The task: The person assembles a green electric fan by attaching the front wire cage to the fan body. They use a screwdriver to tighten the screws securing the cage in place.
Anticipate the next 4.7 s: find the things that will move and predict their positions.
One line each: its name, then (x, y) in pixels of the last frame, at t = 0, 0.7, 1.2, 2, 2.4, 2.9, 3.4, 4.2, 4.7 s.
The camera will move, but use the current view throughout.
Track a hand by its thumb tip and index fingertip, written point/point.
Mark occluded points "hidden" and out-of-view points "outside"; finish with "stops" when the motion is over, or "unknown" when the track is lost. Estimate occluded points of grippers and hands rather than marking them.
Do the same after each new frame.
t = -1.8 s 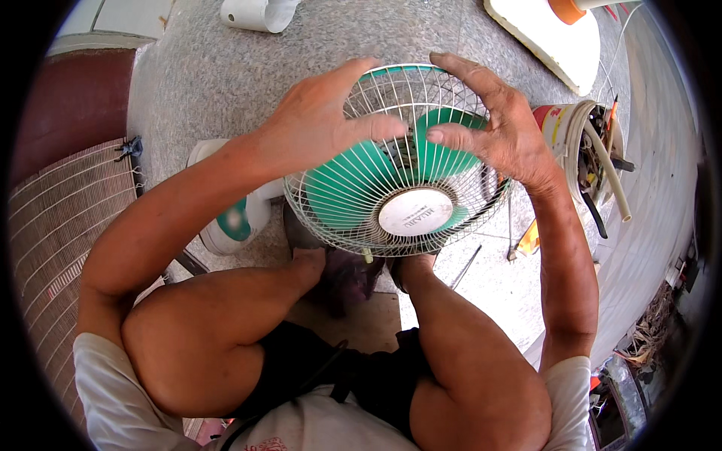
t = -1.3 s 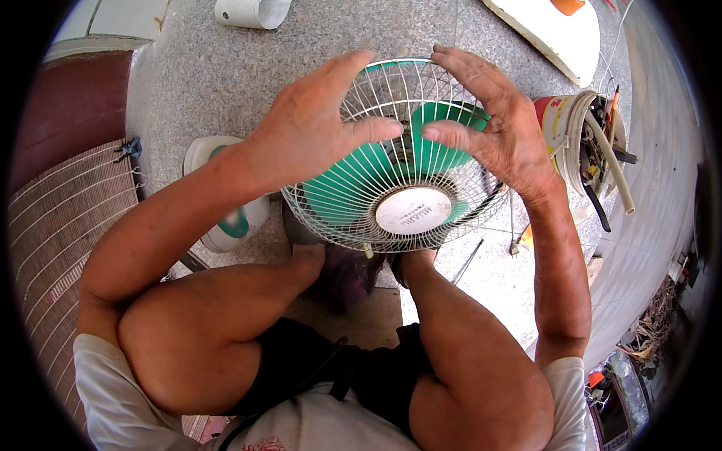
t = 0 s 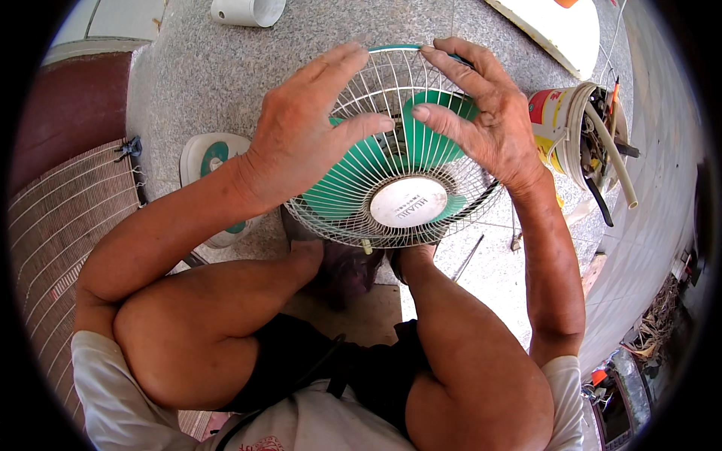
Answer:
green electric fan with wire cage: (395, 152) (398, 148) (402, 148) (416, 151) stops
left hand: (371, 122)/(365, 56) (378, 117)/(368, 51) (397, 79)/(375, 39) (386, 88)/(380, 41) (375, 92)/(386, 50) (390, 88)/(396, 48) (406, 74)/(397, 42) (396, 92)/(390, 45) (377, 83)/(381, 41)
right hand: (418, 120)/(431, 56) (420, 107)/(440, 52) (481, 73)/(473, 58) (462, 132)/(490, 91) (463, 133)/(490, 98) (462, 125)/(486, 92) (465, 123)/(486, 91) (467, 124)/(489, 96) (491, 188)/(484, 176)

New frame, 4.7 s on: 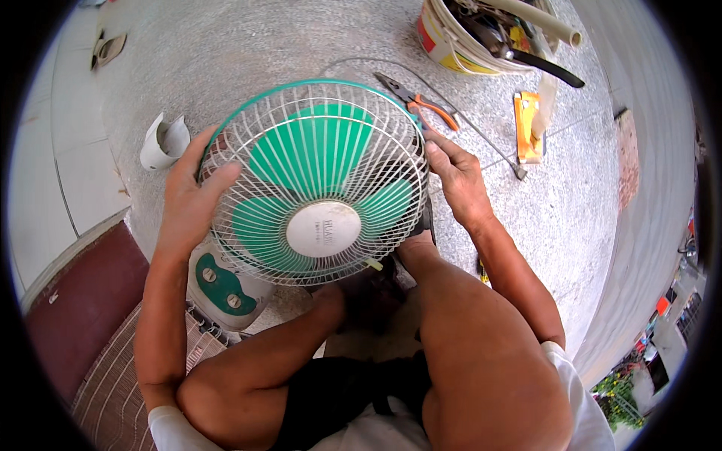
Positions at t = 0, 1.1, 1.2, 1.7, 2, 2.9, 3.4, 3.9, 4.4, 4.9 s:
green electric fan with wire cage: (314, 184) (318, 187) (319, 185) (316, 186) (316, 184) (316, 183) (309, 181) (282, 200) (270, 210) (272, 208)
left hand: (234, 168)/(224, 129) (230, 168)/(218, 130) (231, 167)/(219, 129) (230, 166)/(215, 131) (230, 163)/(217, 128) (232, 160)/(223, 135) (225, 173)/(220, 149) (221, 211)/(234, 185) (219, 204)/(244, 186) (220, 193)/(247, 189)
right hand: (427, 148)/(422, 139) (390, 198)/(414, 142) (389, 199)/(413, 142) (391, 199)/(408, 150) (418, 175)/(436, 150) (427, 181)/(408, 177) (441, 164)/(420, 162) (286, 225)/(242, 184) (268, 229)/(219, 193) (271, 218)/(226, 183)

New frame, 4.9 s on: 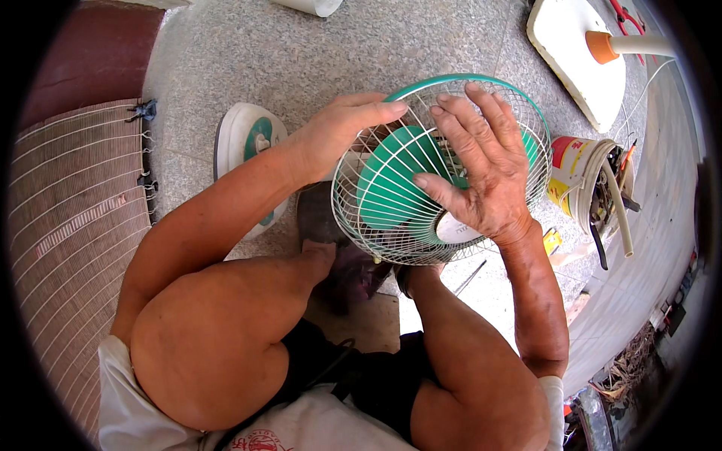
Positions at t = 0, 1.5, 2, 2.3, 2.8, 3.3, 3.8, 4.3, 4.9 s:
green electric fan with wire cage: (440, 171) (426, 171) (431, 170) (436, 170) (433, 160) (423, 171) (434, 168) (448, 160) (463, 152)
left hand: (400, 104)/(411, 125) (378, 189)/(376, 140) (362, 116)/(383, 127) (368, 115)/(387, 122) (438, 61)/(421, 88) (512, 108)/(481, 86) (477, 114)/(453, 66) (466, 121)/(457, 69) (476, 141)/(478, 87)
right hand: (424, 174)/(437, 113) (471, 128)/(505, 83) (520, 117)/(531, 100) (537, 130)/(536, 110) (553, 163)/(531, 162) (512, 241)/(490, 220) (521, 228)/(507, 219) (474, 147)/(514, 86) (470, 167)/(518, 116)

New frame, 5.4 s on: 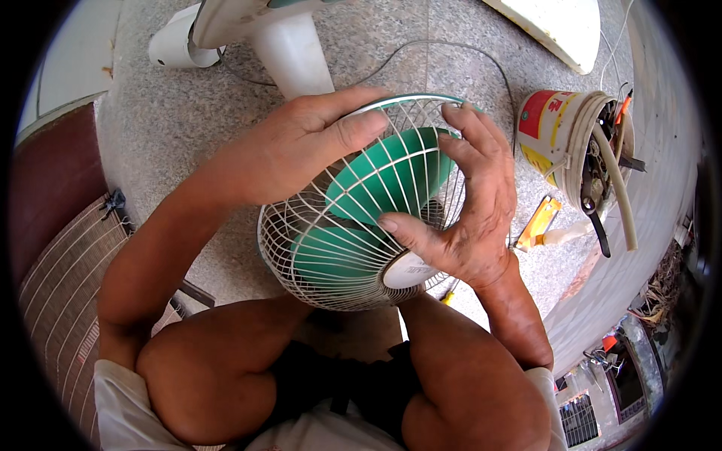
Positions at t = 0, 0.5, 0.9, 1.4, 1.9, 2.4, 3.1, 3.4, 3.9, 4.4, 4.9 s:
green electric fan with wire cage: (372, 201) (371, 203) (369, 203) (372, 206) (375, 207) (379, 206) (405, 202) (385, 206) (374, 215) (382, 216) (385, 212)
left hand: (375, 118)/(386, 105) (359, 94)/(386, 103) (348, 115)/(369, 102) (332, 126)/(371, 99) (324, 123)/(356, 104) (319, 123)/(350, 107) (346, 118)/(357, 100) (357, 111)/(365, 93) (359, 107)/(379, 97) (344, 112)/(369, 131) (360, 117)/(372, 114)
right hand: (388, 212)/(443, 130) (389, 227)/(428, 138) (394, 217)/(429, 141) (404, 203)/(428, 146) (397, 197)/(412, 144) (395, 195)/(409, 146) (414, 170)/(431, 126) (427, 162)/(444, 114) (365, 189)/(375, 134) (378, 192)/(396, 136) (392, 195)/(410, 148)

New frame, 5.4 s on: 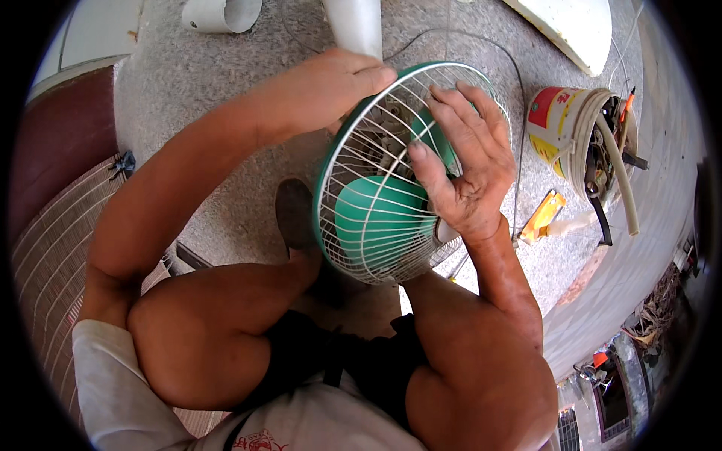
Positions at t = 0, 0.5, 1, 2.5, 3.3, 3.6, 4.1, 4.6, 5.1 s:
green electric fan with wire cage: (406, 171) (411, 169) (409, 166) (402, 176) (404, 176) (403, 175) (406, 178) (413, 189) (407, 176)
left hand: (391, 82)/(394, 91) (402, 95)/(406, 100) (400, 103)/(409, 100) (411, 114)/(420, 105) (411, 116)/(420, 107) (410, 114)/(418, 106) (424, 104)/(423, 105) (468, 94)/(443, 101) (403, 113)/(397, 98)
right hand: (417, 147)/(433, 108) (425, 153)/(443, 111) (426, 149)/(441, 113) (403, 149)/(430, 86) (408, 136)/(429, 87) (409, 135)/(435, 91) (432, 121)/(449, 84) (467, 100)/(470, 72) (517, 121)/(527, 104)

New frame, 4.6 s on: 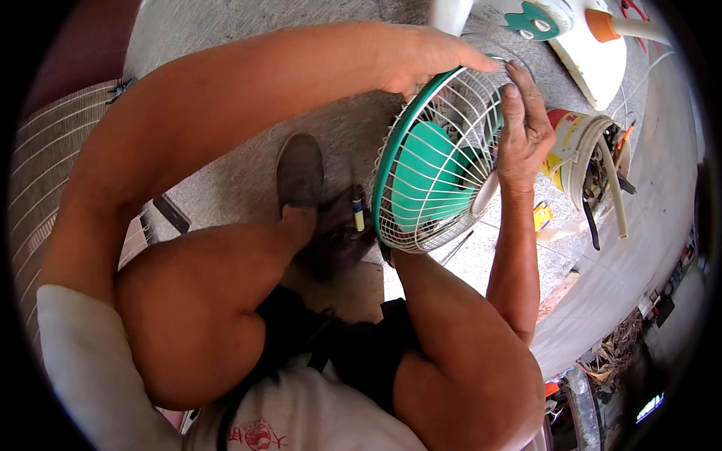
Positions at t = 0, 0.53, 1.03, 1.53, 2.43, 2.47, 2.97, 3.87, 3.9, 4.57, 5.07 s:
green electric fan with wire cage: (442, 156) (439, 143) (429, 141) (410, 185) (432, 180) (432, 181) (442, 191) (422, 176) (424, 172) (372, 152) (406, 168)
yellow-handled screwdriver: (453, 253) (453, 253) (453, 253) (453, 253) (453, 253) (453, 253) (453, 264) (502, 298) stops
left hand: (517, 79)/(482, 88) (465, 77)/(447, 72) (405, 150)/(408, 63) (338, 223)/(385, 106) (433, 159)/(425, 92) (435, 158)/(424, 90) (450, 175)/(428, 96) (439, 147)/(425, 77) (434, 139)/(421, 71) (372, 89)/(360, 47) (410, 151)/(399, 90)
right hand: (508, 88)/(511, 70) (538, 121)/(545, 112) (536, 140)/(539, 117) (497, 183)/(504, 144) (486, 183)/(508, 162) (482, 198)/(495, 186) (433, 257)/(438, 257) (386, 208)/(387, 209) (386, 207)/(387, 208) (387, 218)/(389, 220) (386, 226)/(387, 228)

